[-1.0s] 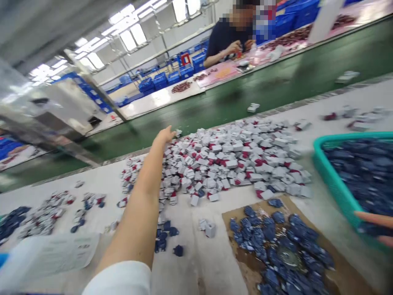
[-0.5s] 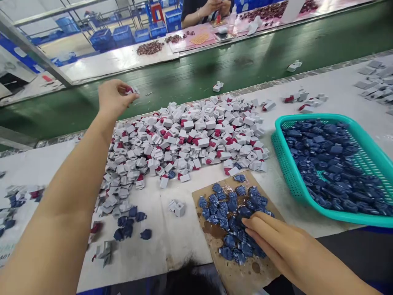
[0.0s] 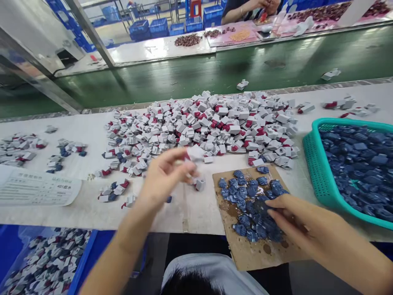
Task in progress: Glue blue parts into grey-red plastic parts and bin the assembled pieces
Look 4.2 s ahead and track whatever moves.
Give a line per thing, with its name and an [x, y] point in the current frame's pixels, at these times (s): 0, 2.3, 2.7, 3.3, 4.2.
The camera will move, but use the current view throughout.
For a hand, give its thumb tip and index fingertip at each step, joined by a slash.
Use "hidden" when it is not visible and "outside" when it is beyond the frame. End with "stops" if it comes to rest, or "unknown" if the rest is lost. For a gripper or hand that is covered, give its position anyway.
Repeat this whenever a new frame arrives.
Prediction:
grey-red plastic part: hidden [194, 85] [179, 62] [190, 191] [219, 213]
left hand: [204, 159]/[194, 153] [204, 83]/[201, 80] [182, 72]/[183, 64] [196, 194]/[192, 185] [231, 221]/[220, 210]

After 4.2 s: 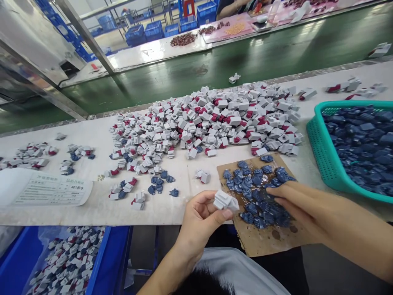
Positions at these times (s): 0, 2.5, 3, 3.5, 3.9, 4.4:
grey-red plastic part: hidden [185, 80] [191, 129] [217, 184] [220, 189] [222, 191]
small blue plastic part: hidden hidden hidden [355, 176] [286, 204] [266, 192]
left hand: [237, 207]/[226, 199] [195, 76]/[189, 75] [191, 116]/[200, 130] [226, 187]/[223, 178] [228, 192]/[230, 183] [227, 193]/[231, 184]

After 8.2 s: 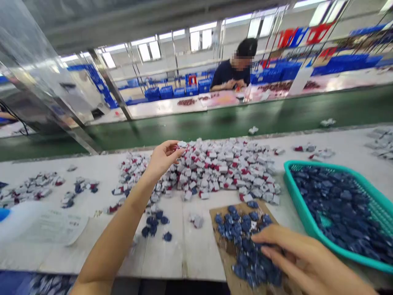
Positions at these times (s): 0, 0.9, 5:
grey-red plastic part: [181, 146] [213, 236] hidden
small blue plastic part: [257, 244] [248, 239] hidden
left hand: [185, 149]/[180, 145] [221, 243]/[216, 226] [257, 292]/[232, 249]
right hand: [263, 247]/[254, 247] [254, 246]/[250, 240] [251, 261]/[246, 255]

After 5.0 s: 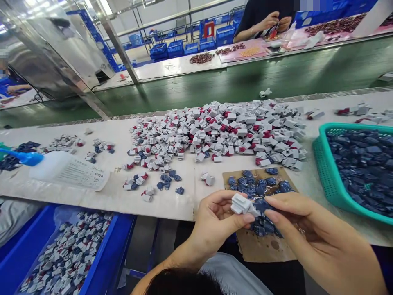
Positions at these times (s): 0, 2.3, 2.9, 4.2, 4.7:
grey-red plastic part: hidden hidden [212, 122] [234, 194] [231, 187]
small blue plastic part: hidden hidden [302, 187] [270, 202] [270, 195]
left hand: [272, 232]/[248, 200] [236, 87]/[234, 81] [216, 118]/[208, 117] [243, 198]/[235, 184] [238, 188]/[225, 185]
right hand: [266, 210]/[262, 205] [358, 172]/[343, 177] [302, 184]/[279, 184] [270, 202]/[281, 215] [268, 206]/[271, 213]

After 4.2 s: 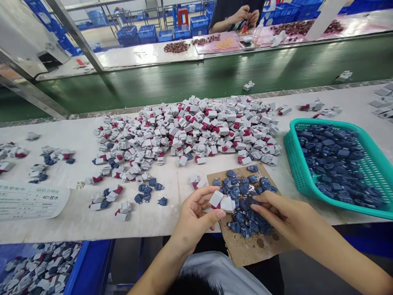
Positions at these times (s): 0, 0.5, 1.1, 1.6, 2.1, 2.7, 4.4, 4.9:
grey-red plastic part: [222, 202] [217, 195] [216, 190] [212, 193] [217, 191] [217, 205] hidden hidden
small blue plastic part: [255, 202] [255, 199] [256, 192] [250, 192] [244, 194] [233, 197] hidden hidden
grey-red plastic part: hidden hidden hidden hidden hidden hidden [155, 96] [129, 98]
left hand: [231, 208]/[221, 189] [225, 197]/[211, 191] [226, 196]/[216, 191] [216, 198]/[216, 190] [214, 194]/[219, 195] [240, 211]/[225, 200] unknown
right hand: [255, 203]/[265, 214] [252, 204]/[256, 211] [256, 195]/[254, 193] [249, 196]/[247, 192] [248, 197]/[244, 194] [239, 202]/[237, 198] [147, 97]/[151, 92] [129, 112]/[129, 105]

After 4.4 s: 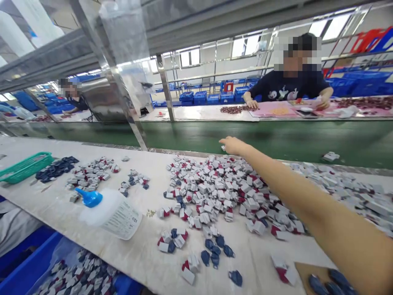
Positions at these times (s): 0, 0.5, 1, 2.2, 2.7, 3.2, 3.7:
grey-red plastic part: [223, 147] [209, 148] hidden hidden hidden hidden hidden
grey-red plastic part: hidden hidden hidden [314, 282] [314, 285] outside outside
right hand: [217, 147]/[220, 144] [207, 159]/[206, 153] outside outside outside outside outside

